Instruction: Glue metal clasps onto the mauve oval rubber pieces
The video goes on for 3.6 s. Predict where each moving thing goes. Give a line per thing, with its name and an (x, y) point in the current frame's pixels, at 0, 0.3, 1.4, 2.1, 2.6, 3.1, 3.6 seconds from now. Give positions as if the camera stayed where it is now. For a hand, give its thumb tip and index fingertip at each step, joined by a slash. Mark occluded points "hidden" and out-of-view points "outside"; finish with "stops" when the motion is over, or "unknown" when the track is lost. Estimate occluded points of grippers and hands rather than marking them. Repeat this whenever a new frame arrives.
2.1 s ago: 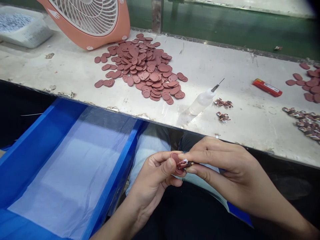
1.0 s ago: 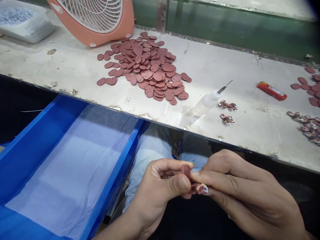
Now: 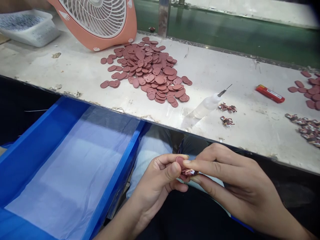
clear glue bottle with needle tip: (207, 107) (207, 107) (207, 107) (207, 107) (207, 107) (207, 107) (214, 108)
mauve oval rubber piece: (182, 167) (172, 164) (139, 140) hidden hidden hidden hidden
small metal clasp: (189, 173) (179, 167) (132, 146) hidden hidden hidden hidden
left hand: (181, 162)/(187, 161) (167, 158)/(178, 160) (133, 145)/(136, 149) (111, 104)/(107, 103) unknown
right hand: (200, 176)/(185, 165) (190, 170)/(180, 154) (143, 154)/(136, 152) (163, 155)/(157, 155) (167, 151)/(162, 150) unknown

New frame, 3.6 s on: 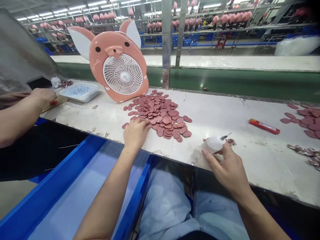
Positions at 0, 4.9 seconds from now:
clear glue bottle with needle tip: (214, 145) (206, 136)
right hand: (203, 150)/(207, 146) (209, 103)/(210, 97)

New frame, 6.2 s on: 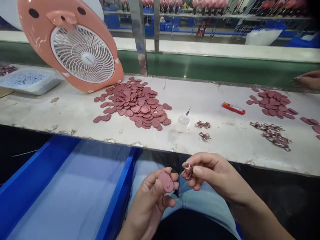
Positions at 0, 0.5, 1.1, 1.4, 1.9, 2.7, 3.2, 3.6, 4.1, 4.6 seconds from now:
mauve oval rubber piece: (166, 181) (168, 190) (167, 188) (166, 188) (166, 189) (165, 190) (164, 188) (162, 187) (157, 188) (148, 166)
small metal clasp: (187, 171) (171, 185) (167, 186) (167, 186) (165, 190) (163, 195) (162, 193) (159, 194) (154, 191) (138, 178)
left hand: (166, 177)/(169, 171) (163, 185)/(173, 181) (163, 181)/(173, 180) (163, 182)/(173, 182) (163, 183)/(171, 186) (162, 184)/(173, 186) (161, 182)/(170, 184) (161, 183)/(170, 181) (151, 182)/(166, 180) (144, 181)/(143, 181)
right hand: (193, 168)/(186, 167) (179, 186)/(172, 185) (177, 188)/(170, 186) (178, 187)/(169, 185) (177, 191)/(168, 190) (179, 196)/(168, 194) (177, 194)/(168, 192) (174, 195)/(163, 187) (168, 193)/(157, 183) (153, 178)/(146, 172)

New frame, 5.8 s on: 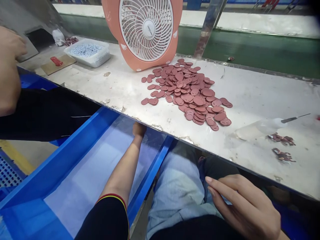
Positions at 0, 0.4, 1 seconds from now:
clear glue bottle with needle tip: (260, 129) (260, 129) (302, 137)
right hand: (214, 184)/(206, 178) (256, 168)/(268, 160) (271, 143)/(269, 136)

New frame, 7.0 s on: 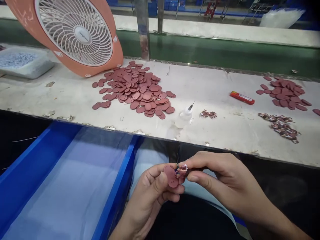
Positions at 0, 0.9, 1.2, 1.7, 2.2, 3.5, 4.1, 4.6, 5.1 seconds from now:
mauve oval rubber piece: (171, 177) (170, 178) (168, 177) (166, 173) (169, 176) (162, 157) (142, 150) hidden hidden
small metal clasp: (182, 171) (174, 180) (171, 183) (169, 179) (173, 184) (165, 162) (134, 155) hidden hidden
left hand: (169, 169)/(178, 171) (167, 174)/(176, 177) (167, 173)/(173, 178) (165, 168)/(172, 171) (172, 174)/(174, 172) (149, 157)/(165, 153) (131, 154)/(136, 156) (118, 130)/(115, 130) (121, 128)/(118, 126)
right hand: (186, 177)/(179, 175) (182, 181)/(174, 182) (180, 186)/(173, 190) (177, 180)/(169, 186) (183, 186)/(173, 187) (169, 164)/(160, 159) (159, 174)/(153, 173) (175, 162)/(164, 157) (196, 146)/(187, 138)

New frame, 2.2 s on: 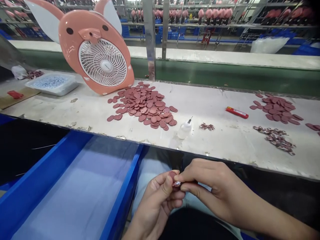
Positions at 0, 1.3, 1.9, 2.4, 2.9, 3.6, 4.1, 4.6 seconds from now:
mauve oval rubber piece: (174, 179) (167, 163) (149, 156) hidden hidden hidden hidden hidden
small metal clasp: (177, 184) (170, 167) (143, 160) hidden hidden hidden hidden hidden
small metal clasp: (151, 82) (151, 82) (151, 82) (151, 82) (151, 82) (188, 84) (197, 85) (194, 117)
left hand: (176, 177)/(177, 177) (156, 162)/(169, 160) (141, 159)/(144, 162) (125, 140)/(123, 139) (128, 138)/(125, 136) (113, 150)/(107, 146) (156, 123)/(155, 121) (159, 173)/(165, 165)
right hand: (185, 186)/(177, 187) (173, 168)/(166, 163) (164, 177)/(160, 175) (179, 169)/(168, 162) (197, 154)/(187, 146) (190, 74)/(191, 75) (198, 78)/(196, 85) (191, 164)/(189, 150)

